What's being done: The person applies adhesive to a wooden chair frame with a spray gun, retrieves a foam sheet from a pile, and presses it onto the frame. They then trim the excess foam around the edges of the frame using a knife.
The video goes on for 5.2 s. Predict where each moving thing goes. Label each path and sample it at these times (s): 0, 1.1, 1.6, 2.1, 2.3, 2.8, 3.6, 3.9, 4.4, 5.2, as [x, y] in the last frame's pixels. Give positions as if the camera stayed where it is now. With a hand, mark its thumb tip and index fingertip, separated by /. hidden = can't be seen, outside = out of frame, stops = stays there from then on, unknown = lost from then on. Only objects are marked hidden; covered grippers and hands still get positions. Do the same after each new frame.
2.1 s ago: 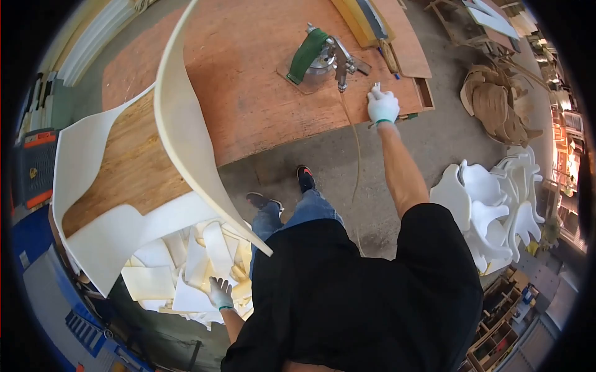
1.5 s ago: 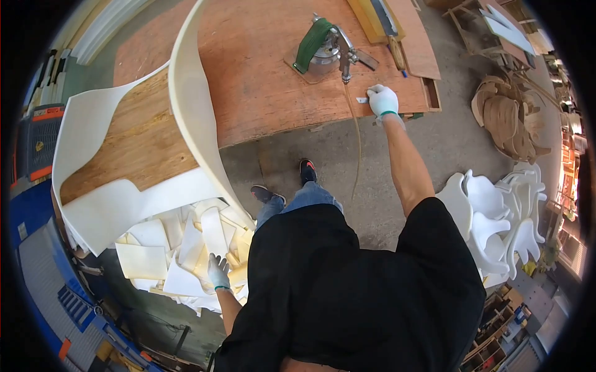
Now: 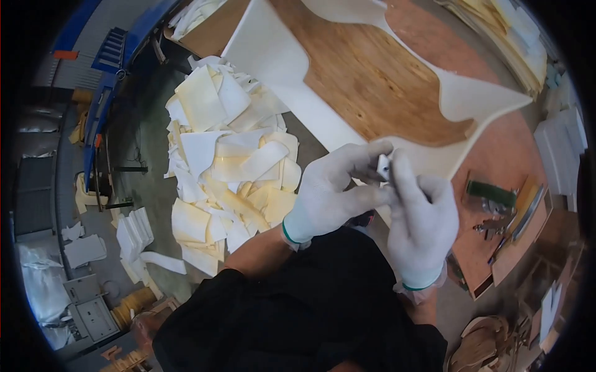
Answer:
wooden chair frame covered with white foam: [372, 79] [372, 79] [366, 62] [364, 58] stops
thin metal knife: [385, 166] outside [274, 1] outside outside outside [272, 4] [275, 9] [276, 10] [280, 17]
left hand: [385, 205]/[385, 147] [259, 18]/[235, 2] [261, 2]/[252, 1] [252, 3]/[246, 1] [253, 2]/[247, 1] outside outside stops
right hand: [391, 196]/[396, 158] [288, 7]/[290, 3] [281, 15]/[279, 3] [277, 17]/[274, 4] [271, 10]/outside [273, 14]/[270, 4] [281, 19]/[276, 11] [287, 25]/[281, 17] [286, 24]/[281, 17] [287, 30]/[284, 24]

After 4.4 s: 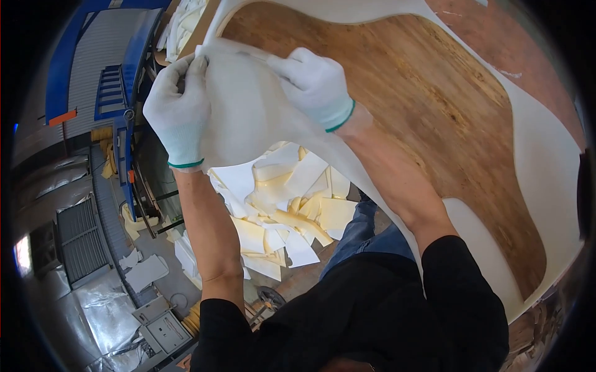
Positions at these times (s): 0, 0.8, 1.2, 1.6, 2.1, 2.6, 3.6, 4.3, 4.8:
wooden chair frame covered with white foam: [424, 98] [424, 96] [425, 98] [427, 98] [424, 97] [421, 95] [426, 102] [431, 118] [433, 124]
thin metal knife: [256, 56] [270, 60] [277, 63] [285, 66] [304, 74] [322, 84] [332, 91] [341, 102] [342, 109]
wide white foam offcut: [242, 107] [244, 107] [245, 106] [248, 106] [247, 110] [251, 110] [253, 112] [253, 111] [251, 107]
left hand: [201, 60]/[195, 57] [196, 60]/[191, 57] [195, 63]/[190, 58] [189, 64]/[184, 59] [185, 66]/[179, 60] [180, 67]/[175, 63] [174, 65]/[170, 61] stops
right hand: [285, 73]/[271, 66] [292, 78]/[282, 69] [299, 82]/[288, 72] [299, 82]/[290, 71] [319, 91]/[310, 80] [336, 100]/[326, 89] [344, 104]/[336, 96] [348, 114]/[344, 109] [346, 121]/[344, 118]

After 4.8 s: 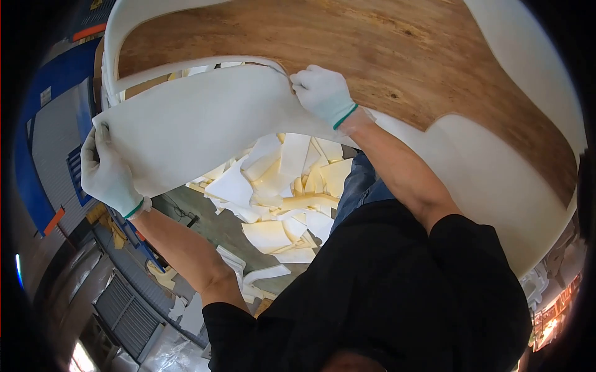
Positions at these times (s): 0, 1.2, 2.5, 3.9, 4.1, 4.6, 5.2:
wooden chair frame covered with white foam: [386, 46] [390, 60] [383, 47] [395, 55] [394, 53] [394, 50] [395, 55]
thin metal knife: [286, 75] [296, 146] [294, 103] [316, 98] [338, 104] [351, 105] [367, 111]
wide white foam offcut: [194, 121] [199, 145] hidden hidden hidden hidden hidden
left hand: [100, 128]/[99, 127] [108, 161]/[108, 159] [300, 106]/[288, 102] [294, 106]/[293, 106] [295, 106]/[294, 106] [293, 106]/[292, 104] [314, 143]/[322, 128]
right hand: [296, 86]/[294, 83] [296, 160]/[303, 154] [311, 108]/[306, 104] [334, 105]/[328, 103] [354, 113]/[350, 110] [366, 116]/[364, 114] [378, 119]/[376, 117]

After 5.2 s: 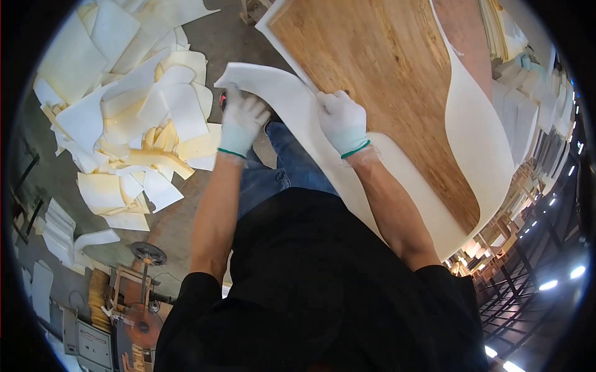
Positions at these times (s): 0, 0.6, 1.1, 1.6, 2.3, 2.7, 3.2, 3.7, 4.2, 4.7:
wooden chair frame covered with white foam: [386, 70] [385, 77] [386, 79] [389, 83] [390, 88] [391, 91] [395, 85] [397, 83] [397, 86] [398, 88]
thin metal knife: [315, 91] [322, 103] [328, 110] [337, 122] [350, 138] [389, 174] [378, 145] [358, 142] [359, 139] [361, 138]
left hand: [224, 94]/[242, 82] [269, 83]/[270, 78] [269, 86]/[267, 81] [266, 86]/[265, 80] [257, 82]/[260, 78] [261, 97]/[242, 100] [370, 161]/[370, 157] [365, 154]/[368, 153] stops
right hand: [322, 105]/[319, 102] [330, 117]/[328, 115] [336, 123]/[333, 121] [347, 137]/[345, 136] [358, 154]/[357, 151] [402, 193]/[399, 185] [398, 142]/[394, 138] [381, 139]/[376, 138] stops

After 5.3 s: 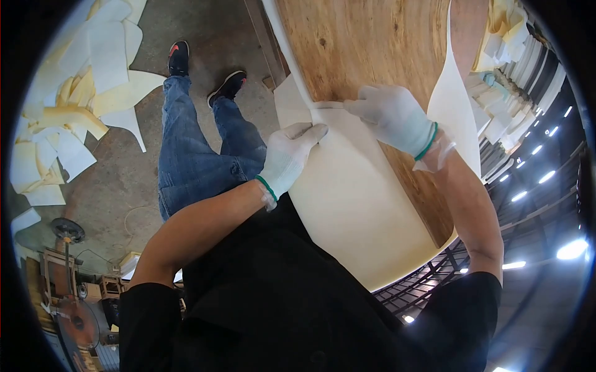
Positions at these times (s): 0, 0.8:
thin metal knife: [331, 105] [349, 109]
right hand: [364, 114]/[357, 113] [375, 121]/[370, 118]

